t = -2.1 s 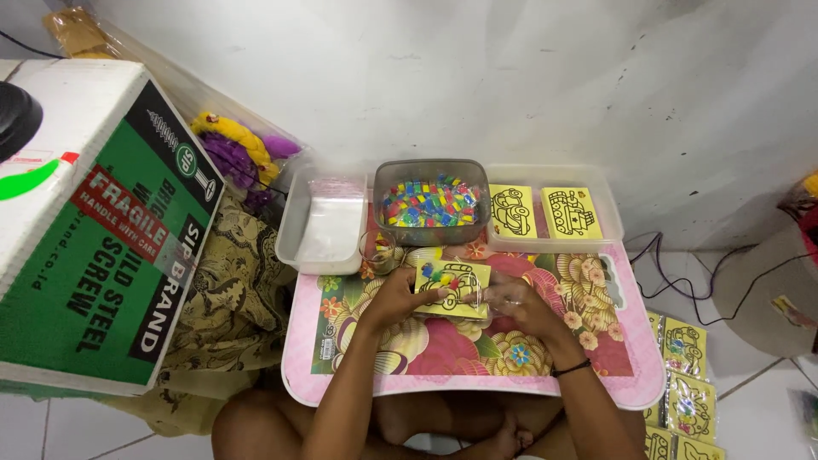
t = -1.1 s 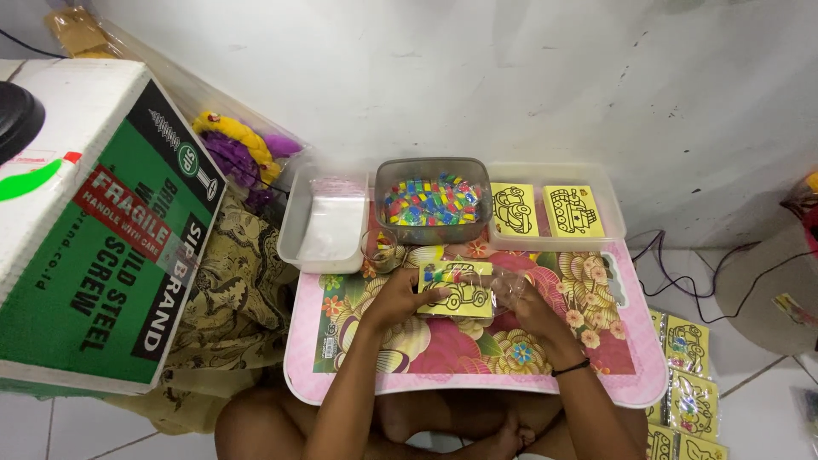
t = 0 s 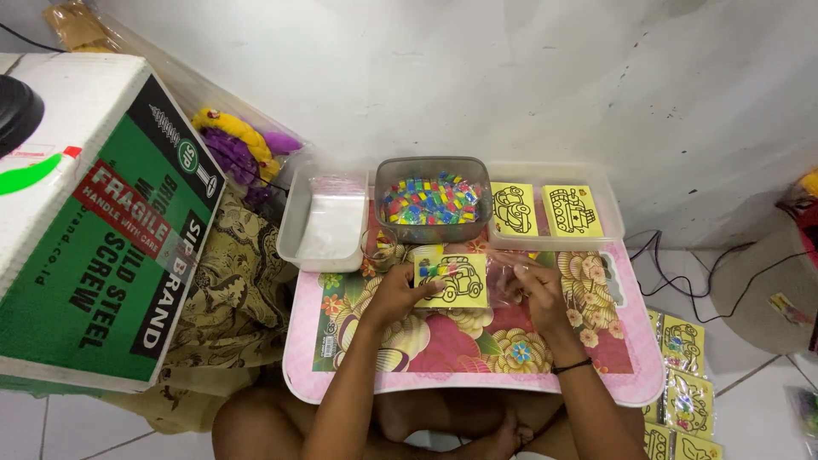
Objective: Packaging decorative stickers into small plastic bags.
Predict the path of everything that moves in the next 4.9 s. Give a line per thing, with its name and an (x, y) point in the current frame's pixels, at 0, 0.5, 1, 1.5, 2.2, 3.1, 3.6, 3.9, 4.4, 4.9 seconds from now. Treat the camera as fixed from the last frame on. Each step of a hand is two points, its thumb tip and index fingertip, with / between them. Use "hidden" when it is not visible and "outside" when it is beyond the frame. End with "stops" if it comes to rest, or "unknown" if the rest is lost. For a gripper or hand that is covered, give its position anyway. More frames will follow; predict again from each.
yellow car sticker card with colored pieces in a clear bag: (452, 281) (447, 272) (458, 258) (495, 268) (478, 293) stops
left hand: (442, 286)/(438, 286) (438, 278)/(438, 277) (456, 272)/(454, 278) (464, 275)/(472, 280) (456, 269)/(458, 271) (452, 268)/(452, 271) (450, 264)/(450, 260) (451, 265)/(446, 249) (449, 261)/(451, 247) (449, 262)/(448, 260)
right hand: (520, 267)/(497, 262) (545, 250)/(525, 267) (520, 277)/(496, 279) (515, 266)/(507, 265) (494, 284)/(486, 285) (500, 276)/(504, 260) (499, 275)/(510, 239) (499, 275)/(502, 245) (498, 276)/(496, 252) (498, 277)/(494, 259)

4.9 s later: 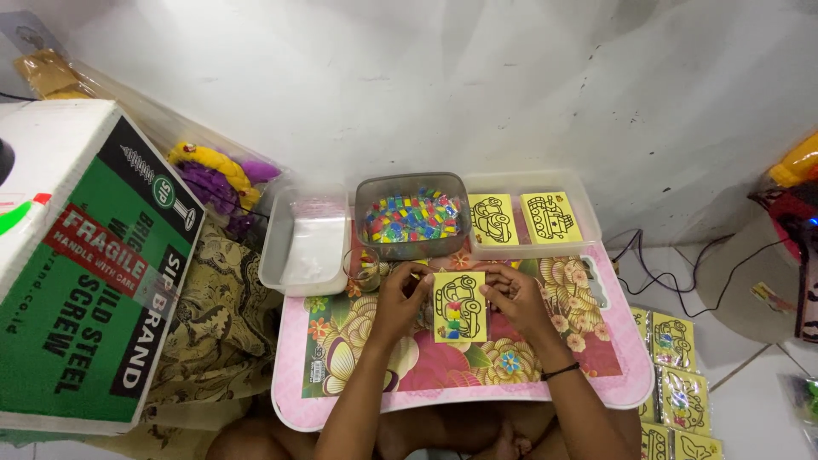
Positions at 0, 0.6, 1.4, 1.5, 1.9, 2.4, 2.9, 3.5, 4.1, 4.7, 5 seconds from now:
yellow car sticker card with colored pieces in a clear bag: (460, 307) (459, 308) (457, 309) (456, 310) (454, 307) (458, 304) (456, 303) (455, 304) (454, 296) (457, 289) (462, 296)
left hand: (431, 277)/(430, 275) (432, 275)/(432, 278) (432, 276)/(432, 278) (431, 276)/(431, 279) (429, 272)/(432, 277) (427, 268)/(430, 263) (451, 308)/(454, 265) (467, 306)/(451, 266) (438, 276)/(434, 263) (450, 292)/(435, 250) (451, 300)/(437, 255)
right hand: (480, 289)/(476, 271) (483, 280)/(480, 277) (482, 280)/(477, 279) (481, 281)/(476, 280) (481, 281)/(477, 282) (486, 275)/(481, 278) (483, 275)/(480, 277) (480, 278)/(477, 280) (484, 278)/(478, 264) (475, 290)/(480, 248) (473, 300)/(471, 272)

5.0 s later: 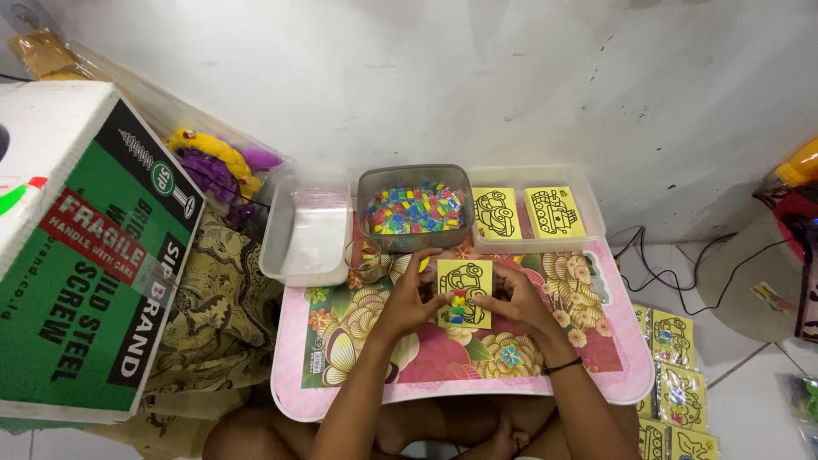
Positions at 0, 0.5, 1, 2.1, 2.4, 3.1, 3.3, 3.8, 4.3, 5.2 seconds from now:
left hand: (453, 298)/(439, 252) (456, 298)/(451, 269) (449, 286)/(450, 283) (438, 273)/(440, 294) (440, 276)/(439, 285) (458, 294)/(449, 280) (457, 293)/(448, 277) (449, 296)/(445, 271) (451, 293)/(445, 266) (460, 293)/(441, 260)
right hand: (474, 298)/(473, 269) (474, 303)/(473, 289) (474, 305)/(472, 292) (482, 279)/(486, 285) (484, 275)/(486, 282) (474, 278)/(481, 279) (474, 275)/(486, 265) (452, 301)/(462, 295) (452, 294)/(456, 272) (469, 282)/(476, 251)

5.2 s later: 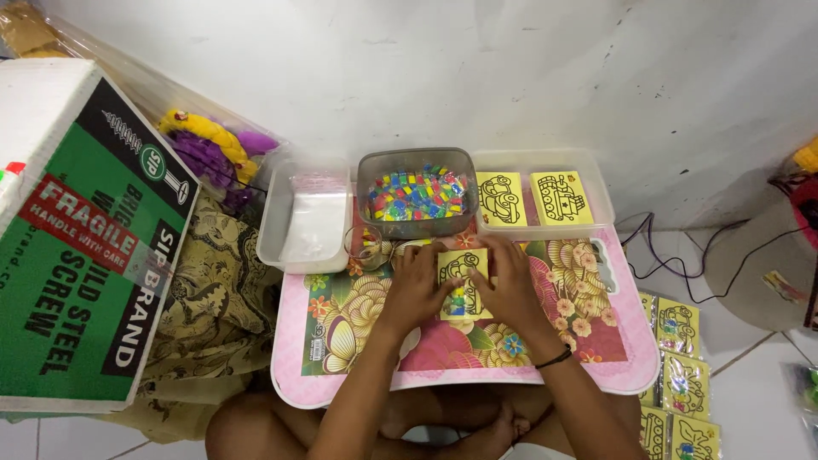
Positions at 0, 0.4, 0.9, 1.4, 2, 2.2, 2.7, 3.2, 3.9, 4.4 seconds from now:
yellow car sticker card with colored pieces in a clear bag: (464, 284) (471, 281) (475, 280) (529, 285) (720, 355) (726, 377) (685, 394) (642, 377) hidden hidden
left hand: (463, 281)/(444, 248) (450, 273)/(440, 244) (443, 272)/(436, 244) (444, 270)/(438, 248) (443, 279)/(438, 255) (437, 277)/(434, 254) (429, 276)/(427, 255) (423, 272)/(420, 254) (422, 274)/(419, 263) (423, 274)/(421, 263)
right hand: (472, 270)/(480, 239) (488, 266)/(501, 239) (493, 265)/(505, 241) (554, 272)/(563, 253) (755, 356)/(776, 346) (760, 375)/(778, 369) (710, 387)/(729, 383) (659, 370)/(672, 358) (611, 363)/(641, 351) (614, 362)/(648, 353)

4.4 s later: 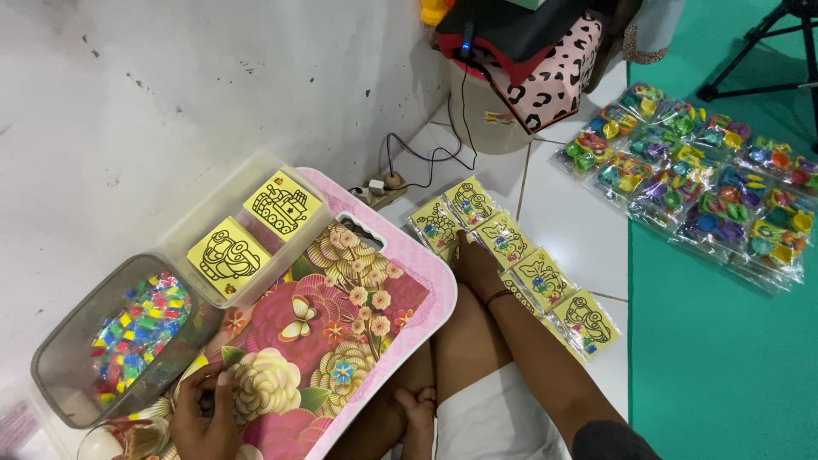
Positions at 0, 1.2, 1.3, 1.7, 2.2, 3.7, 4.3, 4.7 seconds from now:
right hand: (446, 262)/(459, 232) (468, 256)/(467, 232) (460, 265)/(460, 238) (463, 270)/(462, 243) (465, 269)/(463, 246) (490, 256)/(486, 232) (477, 266)/(466, 237) (476, 252)/(467, 224)

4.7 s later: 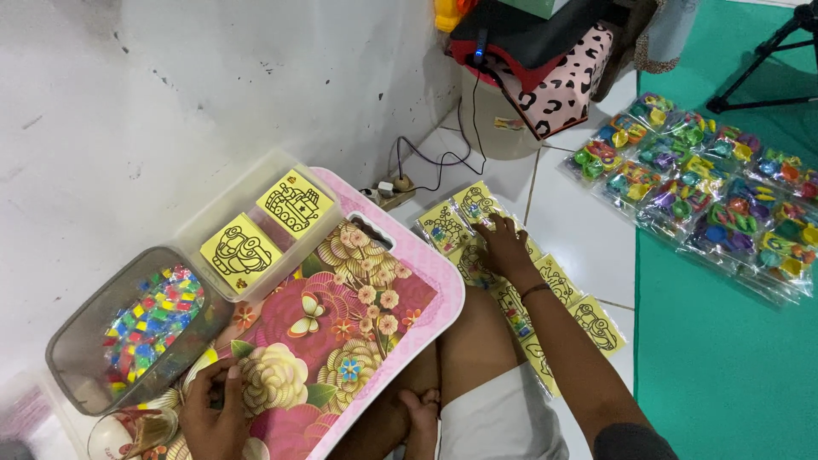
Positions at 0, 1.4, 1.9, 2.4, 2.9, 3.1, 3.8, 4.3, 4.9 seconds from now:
empty clear plastic bag: hidden hidden hidden hidden hidden hidden hidden (84, 416) outside
left hand: (234, 369)/(231, 362) (235, 369)/(233, 362) (225, 372)/(226, 366) (207, 376)/(209, 375) (213, 377)/(210, 375) (207, 390)/(203, 382) outside (122, 423)/(104, 420) outside
right hand: (482, 254)/(473, 226) (450, 216)/(448, 189) (323, 264)/(309, 248) (228, 364)/(216, 353) (237, 352)/(238, 344) (236, 355)/(237, 343) (228, 354)/(245, 340) (232, 352)/(254, 339) (233, 350)/(252, 338)

